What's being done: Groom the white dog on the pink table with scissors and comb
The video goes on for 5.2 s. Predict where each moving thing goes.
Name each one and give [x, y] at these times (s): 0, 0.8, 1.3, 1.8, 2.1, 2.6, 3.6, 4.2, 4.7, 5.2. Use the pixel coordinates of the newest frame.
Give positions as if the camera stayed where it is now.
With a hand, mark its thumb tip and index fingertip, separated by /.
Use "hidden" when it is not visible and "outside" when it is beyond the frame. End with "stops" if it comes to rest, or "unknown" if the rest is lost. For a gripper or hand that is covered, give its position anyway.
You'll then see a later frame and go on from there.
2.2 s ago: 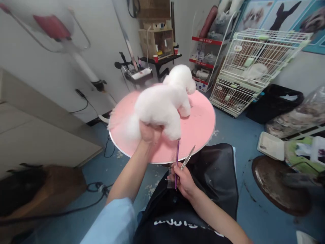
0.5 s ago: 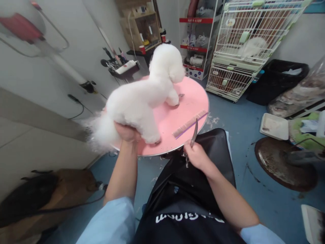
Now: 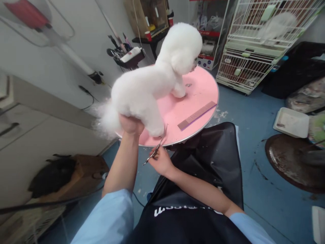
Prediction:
white fluffy dog: [148, 83] [151, 84] [149, 84] [148, 84] [148, 83] [145, 85] [141, 85] [140, 88] [138, 88] [136, 90]
curved steel scissors: [156, 148] [151, 149] [149, 150] [148, 150] [151, 150] [154, 153] [152, 153] [146, 153] [148, 154] [145, 150]
left hand: [120, 103]/[137, 98] [125, 103]/[138, 99] [121, 103]/[138, 101] [124, 106]/[134, 102] [121, 105]/[134, 104] [118, 104]/[133, 105] [116, 105]/[131, 105] [120, 110]/[132, 111] [121, 110]/[131, 109] [122, 112]/[132, 112]
right hand: [147, 159]/[152, 152] [141, 159]/[147, 153] [137, 158]/[144, 152] [137, 159]/[144, 153] [140, 160]/[146, 154] [147, 163]/[149, 156] [140, 163]/[147, 156] [132, 162]/[141, 156] [135, 162]/[143, 155] [133, 157]/[140, 152]

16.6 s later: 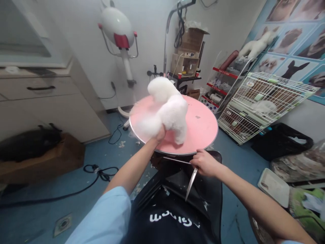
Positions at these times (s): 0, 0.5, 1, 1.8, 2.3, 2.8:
white fluffy dog: [172, 110] [167, 110] [163, 109] stops
purple grooming comb: [181, 161] [182, 156] [193, 136] [186, 134] stops
curved steel scissors: [194, 176] [191, 169] [207, 144] [184, 156] [177, 153] [179, 154]
right hand: [196, 163]/[194, 164] [196, 155]/[192, 154] [202, 144]/[200, 146] [193, 156]/[185, 163] [184, 158]/[179, 159] [184, 160]/[180, 160]

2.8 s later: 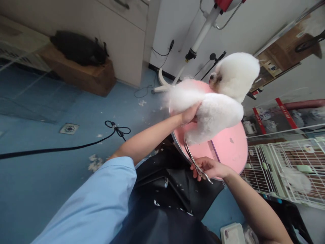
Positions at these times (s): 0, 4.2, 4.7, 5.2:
curved steel scissors: [197, 167] [199, 172] [201, 175] [225, 167]
right hand: [201, 181]/[192, 172] [198, 187]/[199, 180] [198, 185]/[199, 179] [212, 173]/[217, 173]

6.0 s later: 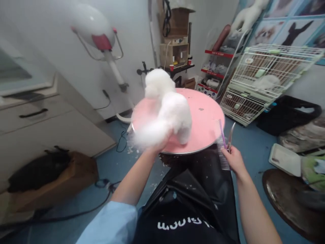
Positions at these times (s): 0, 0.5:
purple grooming comb: [223, 145] [210, 177]
curved steel scissors: [230, 142] [220, 177]
right hand: [221, 148]/[222, 149] [208, 181]/[207, 180]

